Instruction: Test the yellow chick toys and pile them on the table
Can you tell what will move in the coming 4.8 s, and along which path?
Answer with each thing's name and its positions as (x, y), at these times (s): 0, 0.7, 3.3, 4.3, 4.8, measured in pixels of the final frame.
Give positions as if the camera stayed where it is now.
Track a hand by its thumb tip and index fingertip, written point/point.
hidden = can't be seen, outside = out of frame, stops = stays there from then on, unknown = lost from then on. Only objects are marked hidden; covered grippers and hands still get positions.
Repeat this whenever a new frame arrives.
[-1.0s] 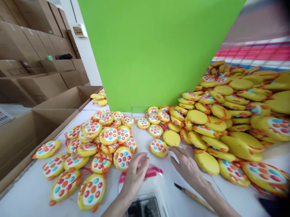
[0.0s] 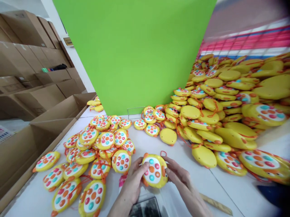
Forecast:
yellow chick toy: (154, 170) (133, 163) (105, 124) stops
yellow chick toy: (168, 136) (168, 136) (127, 147) (107, 150) (107, 150)
yellow chick toy: (152, 130) (152, 130) (152, 130) (149, 143) (153, 174)
left hand: (151, 161)/(151, 160) (134, 165)/(127, 155) (120, 149)/(119, 143) (139, 156)/(140, 152) (151, 171)/(150, 160)
right hand: (165, 167)/(160, 156) (162, 160)/(160, 153) (160, 167)/(157, 159) (152, 141)/(148, 139) (176, 170)/(171, 162)

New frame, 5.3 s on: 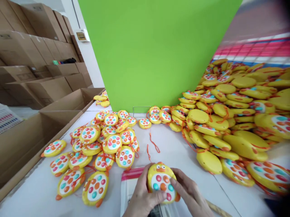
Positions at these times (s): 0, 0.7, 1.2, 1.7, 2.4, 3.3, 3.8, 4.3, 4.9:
yellow chick toy: (162, 181) (143, 132) (152, 130) (158, 129) stops
yellow chick toy: (155, 118) (155, 118) (153, 119) (144, 156) (164, 186) (152, 148) stops
yellow chick toy: (165, 116) (165, 116) (165, 116) (165, 116) (165, 116) (165, 116) (161, 118) (150, 169) (158, 177)
left hand: (167, 193)/(157, 165) (145, 167)/(144, 161) unknown
right hand: (171, 177)/(165, 171) (146, 127)/(144, 129) (144, 123)/(145, 123) (154, 163)/(149, 160) (168, 176)/(163, 174) (160, 133)/(160, 127) (161, 125)/(164, 119) (156, 181)/(155, 159) (164, 170)/(161, 167)

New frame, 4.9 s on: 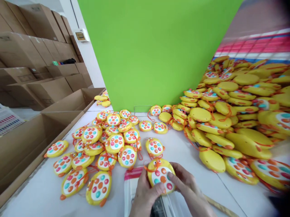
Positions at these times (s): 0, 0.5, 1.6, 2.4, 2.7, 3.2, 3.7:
yellow chick toy: (160, 127) (160, 127) (162, 168) (162, 172) (161, 172) (163, 178) (161, 177)
yellow chick toy: (161, 176) (160, 148) (147, 136) stops
left hand: (162, 182)/(157, 165) (155, 168)/(149, 158) (156, 161)/(151, 152) (167, 183)/(155, 161) (164, 182)/(154, 162) (161, 181)/(158, 165) (165, 187)/(155, 162)
right hand: (167, 169)/(163, 167) (166, 146)/(161, 149) (168, 164)/(165, 166) (170, 174)/(164, 165) (172, 175)/(165, 164) (169, 174)/(165, 161) (175, 173)/(170, 164)

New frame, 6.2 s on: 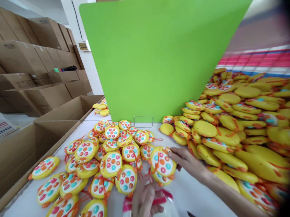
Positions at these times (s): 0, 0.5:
yellow chick toy: (162, 162) outside
left hand: (152, 185)/(149, 173) outside/(169, 207)
right hand: (167, 152)/(170, 160) outside/(182, 207)

